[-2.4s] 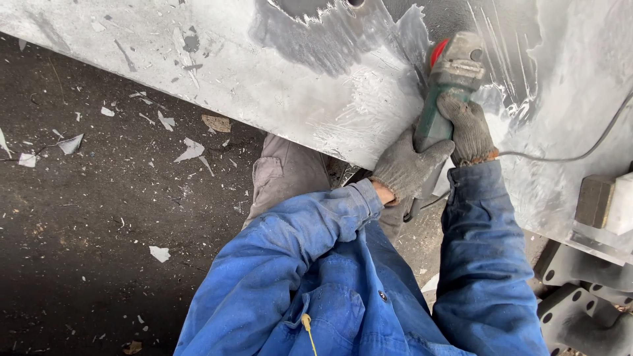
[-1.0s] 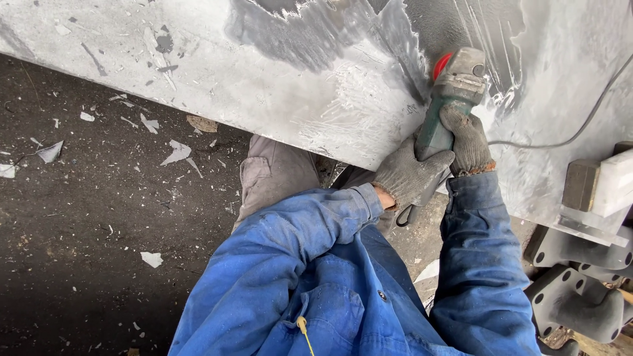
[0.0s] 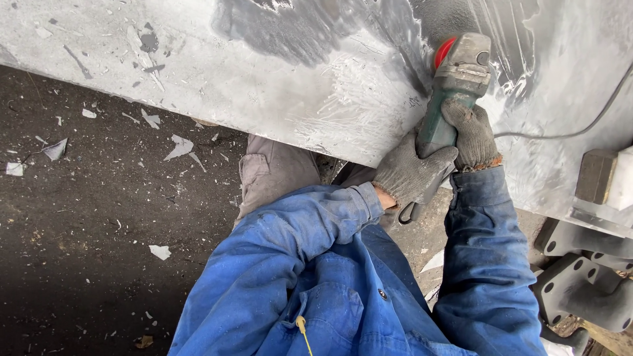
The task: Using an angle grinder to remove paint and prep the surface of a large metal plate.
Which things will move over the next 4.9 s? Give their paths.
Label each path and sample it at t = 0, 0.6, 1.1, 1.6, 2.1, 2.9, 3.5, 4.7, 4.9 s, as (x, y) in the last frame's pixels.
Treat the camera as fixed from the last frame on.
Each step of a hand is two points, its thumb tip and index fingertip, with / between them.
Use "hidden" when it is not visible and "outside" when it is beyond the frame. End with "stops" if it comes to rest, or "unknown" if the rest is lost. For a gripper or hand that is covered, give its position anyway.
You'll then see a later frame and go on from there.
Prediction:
green angle grinder with red disc: (451, 99) (457, 100) (460, 97) (454, 107) (450, 115) (466, 97) (466, 91) (471, 88) (472, 85)
left hand: (456, 145)/(432, 136) (471, 145)/(449, 136) (469, 142)/(449, 132) (468, 151)/(444, 143) (462, 157)/(435, 150) (465, 143)/(446, 129) (466, 147)/(447, 129) (474, 145)/(448, 129) (475, 140)/(448, 127)
right hand: (450, 109)/(444, 102) (459, 109)/(453, 100) (455, 102)/(455, 97) (456, 118)/(450, 111) (447, 122)/(446, 119) (456, 100)/(458, 101) (466, 103)/(460, 96) (470, 101)/(464, 96) (471, 97)/(465, 92)

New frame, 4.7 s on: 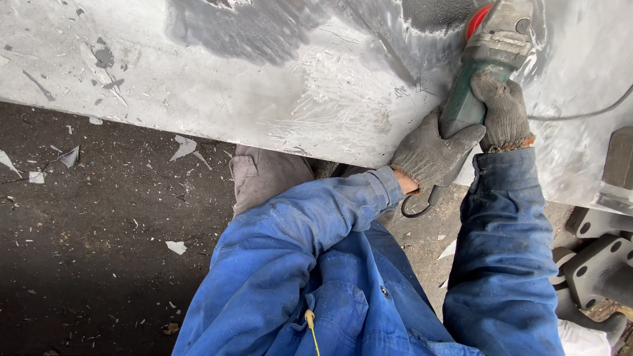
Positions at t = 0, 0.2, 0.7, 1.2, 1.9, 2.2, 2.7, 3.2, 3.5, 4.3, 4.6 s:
green angle grinder with red disc: (481, 69) (482, 65) (485, 64) (488, 60) (496, 53) (498, 48) (484, 69) (482, 74) (482, 76) (491, 67) (493, 65)
left hand: (480, 137)/(455, 116) (481, 131)/(455, 115) (483, 131)/(459, 116) (487, 127)/(464, 110) (495, 119)/(469, 101) (498, 113)/(471, 95) (484, 134)/(461, 125) (481, 139)/(461, 122) (482, 140)/(457, 125) (490, 133)/(468, 117) (491, 130)/(469, 110)
right hand: (481, 83)/(475, 77) (483, 78)/(476, 72) (485, 79)/(477, 74) (490, 75)/(482, 64) (500, 67)/(492, 62) (504, 62)/(495, 53) (487, 82)/(480, 69) (484, 89)/(477, 80) (483, 92)/(475, 78) (493, 84)/(487, 68) (495, 80)/(486, 67)

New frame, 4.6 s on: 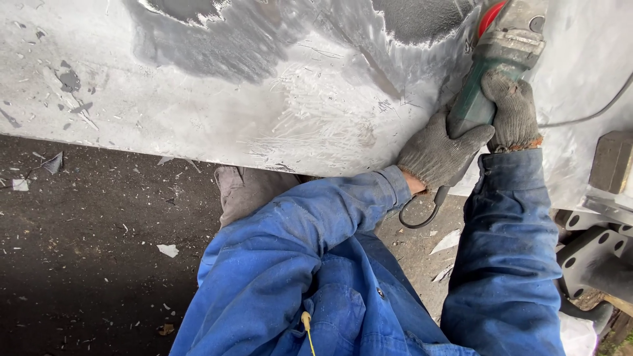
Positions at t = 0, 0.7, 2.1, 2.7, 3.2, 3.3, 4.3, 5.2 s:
green angle grinder with red disc: (491, 67) (478, 84) (491, 70) (492, 64) (496, 62) (493, 70) (486, 80) (485, 74)
left hand: (487, 137)/(465, 114) (480, 150)/(455, 121) (492, 139)/(464, 109) (497, 132)/(466, 106) (500, 130)/(472, 106) (503, 134)/(469, 115) (491, 136)/(456, 126) (483, 139)/(456, 125)
right hand: (492, 82)/(484, 68) (480, 95)/(474, 83) (493, 83)/(486, 73) (493, 74)/(485, 63) (496, 72)/(487, 63) (488, 76)/(482, 71) (476, 77)/(483, 77) (481, 83)/(479, 79)

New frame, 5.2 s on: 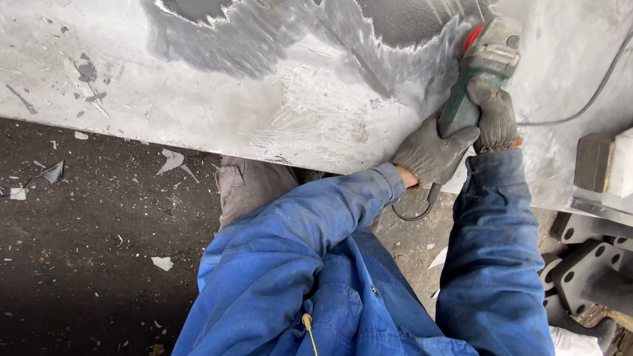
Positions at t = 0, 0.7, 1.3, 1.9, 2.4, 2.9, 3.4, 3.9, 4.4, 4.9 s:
green angle grinder with red disc: (475, 79) (481, 88) (481, 86) (472, 55) (478, 54) (480, 67) (498, 83) (493, 90) (492, 93) (485, 88)
left hand: (477, 133)/(452, 125) (477, 142)/(461, 148) (481, 139)/(459, 140) (484, 109)/(448, 109) (468, 112)/(443, 109) (448, 119)/(437, 77) (379, 13)/outside outside stops
right hand: (471, 88)/(470, 86) (484, 96)/(474, 93) (478, 88)/(474, 86) (455, 56)/(460, 50) (432, 65)/(473, 70) (452, 67)/(486, 68) (477, 81)/(507, 83) (470, 92)/(502, 88) (471, 88)/(502, 86) (464, 92)/(497, 86)

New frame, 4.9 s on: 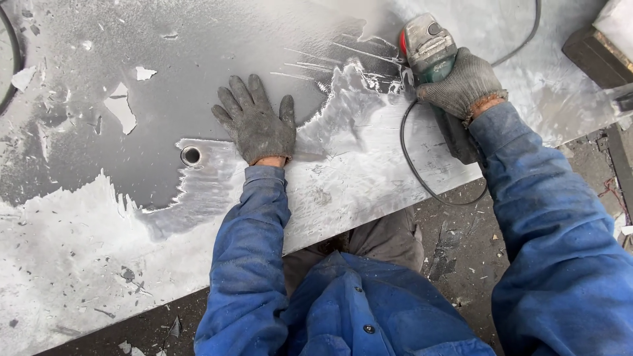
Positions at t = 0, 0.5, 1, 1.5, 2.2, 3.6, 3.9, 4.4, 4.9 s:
green angle grinder with red disc: (439, 76) (432, 67) (427, 62) (419, 59) (438, 81) (422, 69) (411, 68) (438, 87) (415, 76)
right hand: (421, 94)/(452, 64) (413, 87)/(444, 55) (408, 84)/(435, 48) (400, 79)/(426, 42) (416, 100)/(446, 68) (403, 88)/(429, 52) (393, 83)/(418, 51) (415, 106)/(441, 73) (399, 96)/(418, 63)

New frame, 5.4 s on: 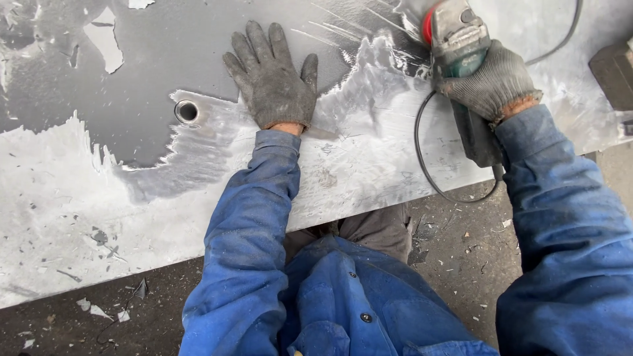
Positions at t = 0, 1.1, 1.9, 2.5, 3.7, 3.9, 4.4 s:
green angle grinder with red disc: (467, 71) (442, 40) (453, 58) (467, 65) (461, 55) (461, 54) (450, 53)
right hand: (439, 89)/(470, 57) (419, 62)/(449, 23) (428, 76)/(458, 42) (442, 80)/(467, 50) (435, 70)/(466, 38) (437, 74)/(470, 43) (430, 72)/(456, 40)

